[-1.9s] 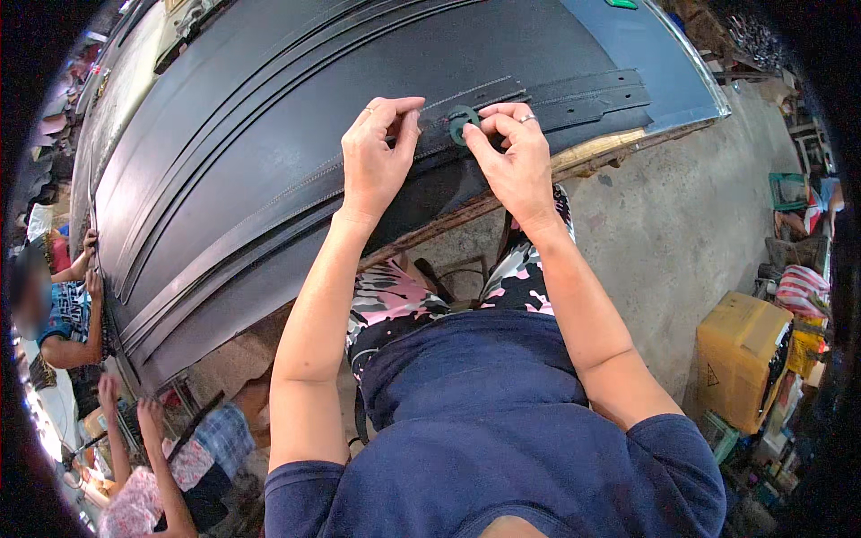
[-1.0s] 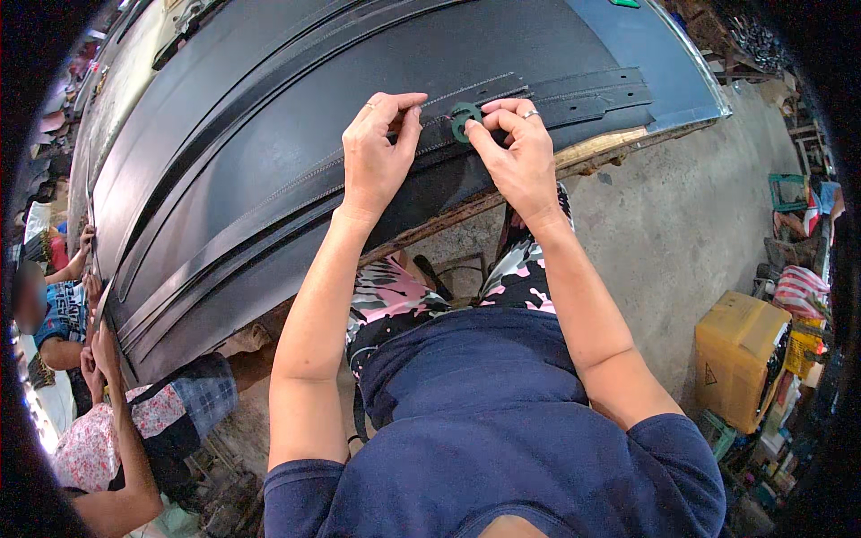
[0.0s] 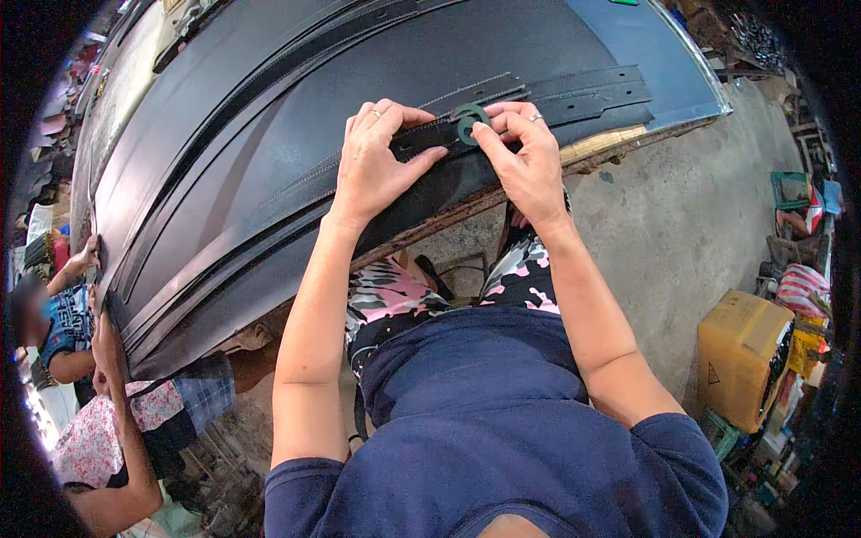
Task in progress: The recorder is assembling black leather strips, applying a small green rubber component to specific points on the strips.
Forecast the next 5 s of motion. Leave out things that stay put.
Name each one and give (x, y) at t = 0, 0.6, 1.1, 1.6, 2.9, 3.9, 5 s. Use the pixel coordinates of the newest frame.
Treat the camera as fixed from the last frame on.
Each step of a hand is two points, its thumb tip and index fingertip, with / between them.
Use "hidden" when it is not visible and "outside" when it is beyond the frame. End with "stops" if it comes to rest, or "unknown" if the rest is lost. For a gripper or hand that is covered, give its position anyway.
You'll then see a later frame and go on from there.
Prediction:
small green ring-shaped piece: (470, 122) (467, 125) (469, 123) (467, 125) (470, 124) (470, 127) (678, 110)
long black leather strip: (304, 192) (304, 194) (304, 195) (305, 194) (306, 194) (304, 195) (326, 183)
right hand: (477, 128)/(489, 139) (474, 131)/(485, 138) (478, 130)/(485, 137) (475, 133)/(486, 139) (477, 132)/(488, 141) (479, 134)/(486, 140) (694, 113)/(686, 96)

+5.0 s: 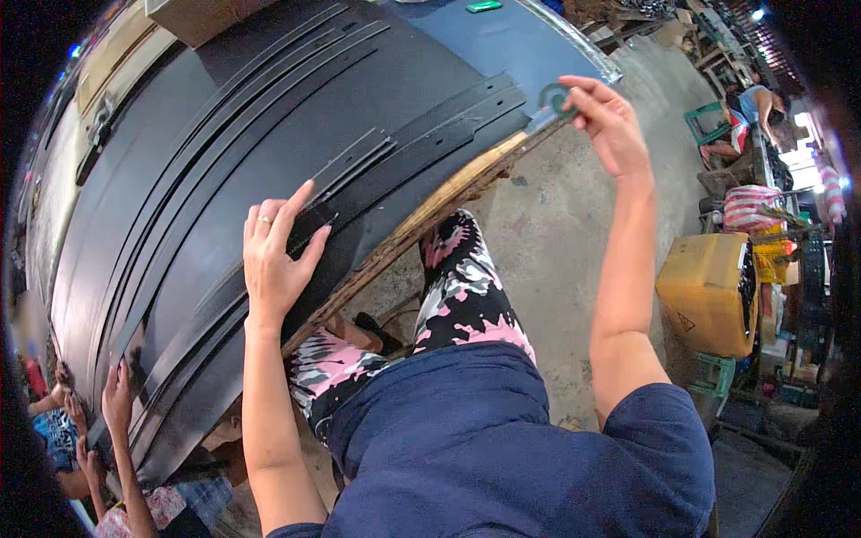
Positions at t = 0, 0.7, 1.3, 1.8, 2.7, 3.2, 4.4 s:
small green ring-shaped piece: (554, 100) (574, 111) (353, 194) (346, 195) (361, 201) (476, 157) (596, 106)
long black leather strip: (237, 286) (227, 296) (224, 300) (224, 298) (226, 291) (204, 342) (213, 295)
left hand: (321, 230)/(313, 183) (329, 224)/(326, 178) (329, 224)/(311, 200) (328, 224)/(310, 201) (328, 219)/(307, 194) (356, 211)/(341, 195) (332, 219)/(329, 197)
right hand: (571, 97)/(560, 82) (584, 107)/(574, 93) (362, 193)/(371, 201) (355, 196)/(366, 204) (373, 205)/(381, 211) (475, 151)/(468, 136) (596, 96)/(589, 89)

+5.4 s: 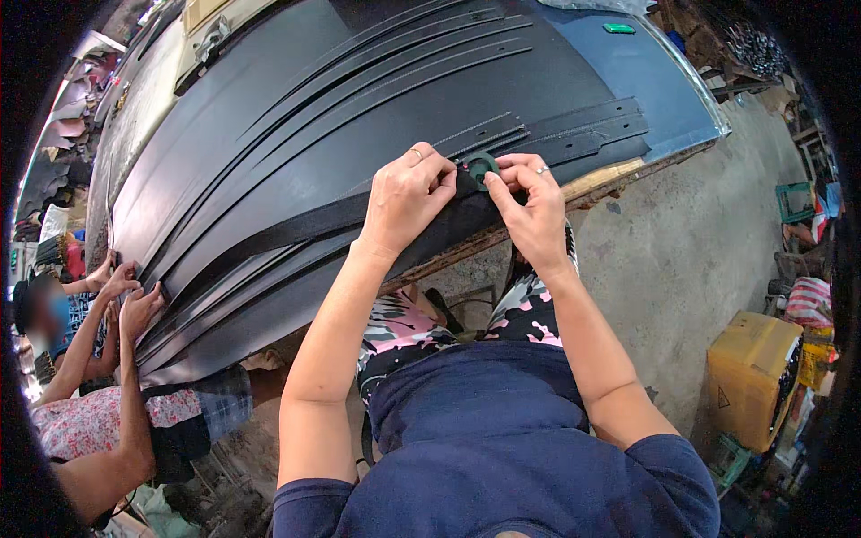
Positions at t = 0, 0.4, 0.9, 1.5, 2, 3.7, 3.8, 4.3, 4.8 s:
small green ring-shaped piece: (480, 169) (476, 174) (476, 175) (475, 175) (490, 172) (486, 190) (487, 191) (486, 175) (485, 176)
left hand: (450, 174)/(449, 171) (452, 177)/(448, 176) (451, 177)/(448, 176) (444, 171)/(441, 168) (460, 203)/(457, 169) unknown
right hand: (491, 178)/(499, 184) (487, 182)/(497, 187) (485, 185)/(496, 190) (488, 184)/(498, 189) (499, 180)/(506, 187) (497, 203)/(504, 204) (498, 202)/(506, 203) (496, 186)/(505, 189) (494, 188)/(503, 189)

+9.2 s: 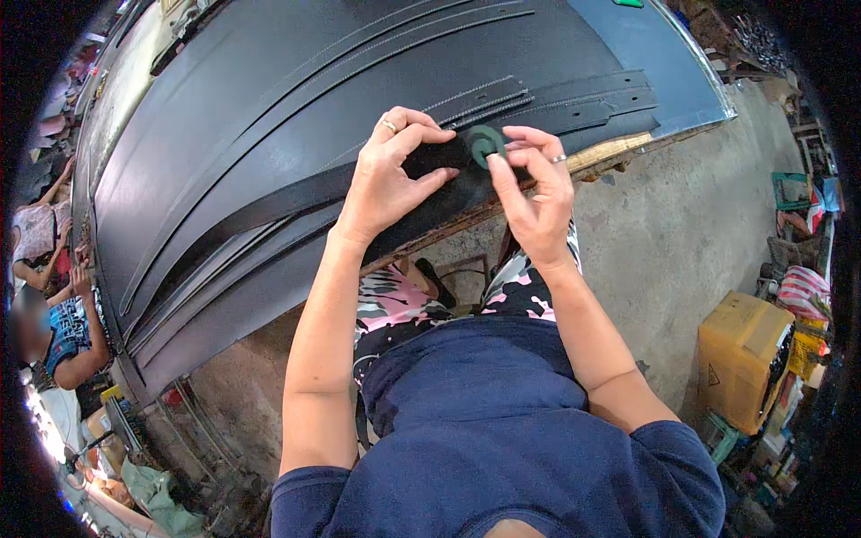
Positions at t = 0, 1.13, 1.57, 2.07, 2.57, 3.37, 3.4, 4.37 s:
small green ring-shaped piece: (486, 145) (567, 152) (575, 123) (694, 70) (687, 93) (676, 126) (675, 127) (671, 134)
long black leather strip: (311, 191) (208, 248) (128, 379) (124, 345) (171, 135) (419, 5) stops
left hand: (447, 171)/(447, 137) (476, 150)/(464, 136) (514, 109)/(509, 95) (240, 190)/(241, 159) (103, 256)/(68, 251) (252, 217)/(246, 204) (246, 221)/(242, 208) (426, 195)/(437, 170)
right hand: (498, 161)/(506, 163) (590, 157)/(555, 149) (590, 130)/(561, 117) (680, 80)/(671, 61) outside (698, 129)/(686, 111) (695, 130)/(685, 116) (684, 132)/(679, 123)

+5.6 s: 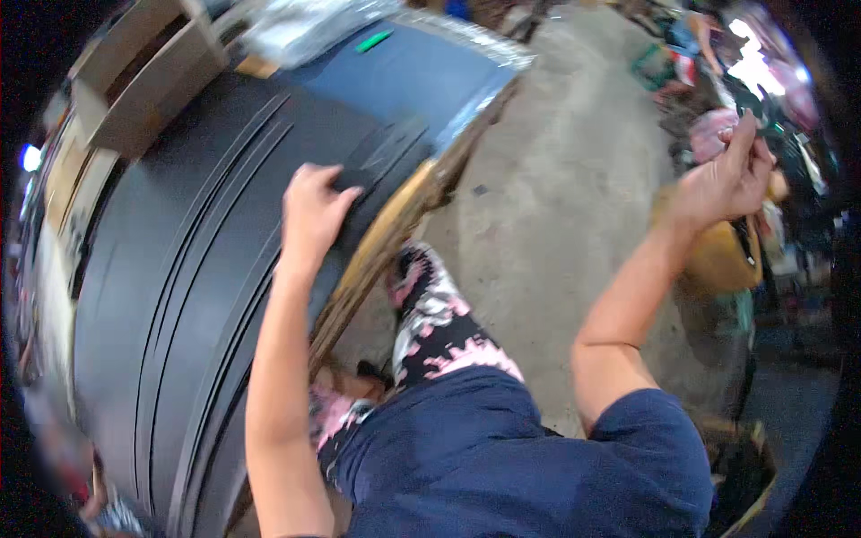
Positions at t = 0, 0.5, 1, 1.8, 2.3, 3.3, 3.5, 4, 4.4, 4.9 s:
small green ring-shaped piece: (753, 118) (407, 133) (378, 171) (379, 171) (381, 170) (375, 174) (386, 165) (409, 173) (404, 172) (390, 185)
long black leather strip: (250, 323) (253, 334) (255, 321) (256, 322) (254, 322) (254, 325) (255, 322) (257, 331) (248, 329) (262, 339)
left hand: (353, 191)/(338, 170) (371, 177)/(357, 170) (351, 169)/(345, 174) (351, 169)/(345, 175) (352, 168)/(344, 174) (351, 167)/(344, 173) (354, 169)/(346, 176) (370, 185)/(367, 172) (369, 186)/(369, 182) (368, 188)/(365, 187)
right hand: (744, 119)/(737, 121) (413, 143)/(407, 148) (385, 170)/(390, 172) (385, 169)/(394, 170) (386, 167)/(396, 171) (382, 171)/(392, 173) (397, 162)/(401, 169) (421, 170)/(415, 178) (414, 173)/(413, 181) (398, 186)/(405, 191)

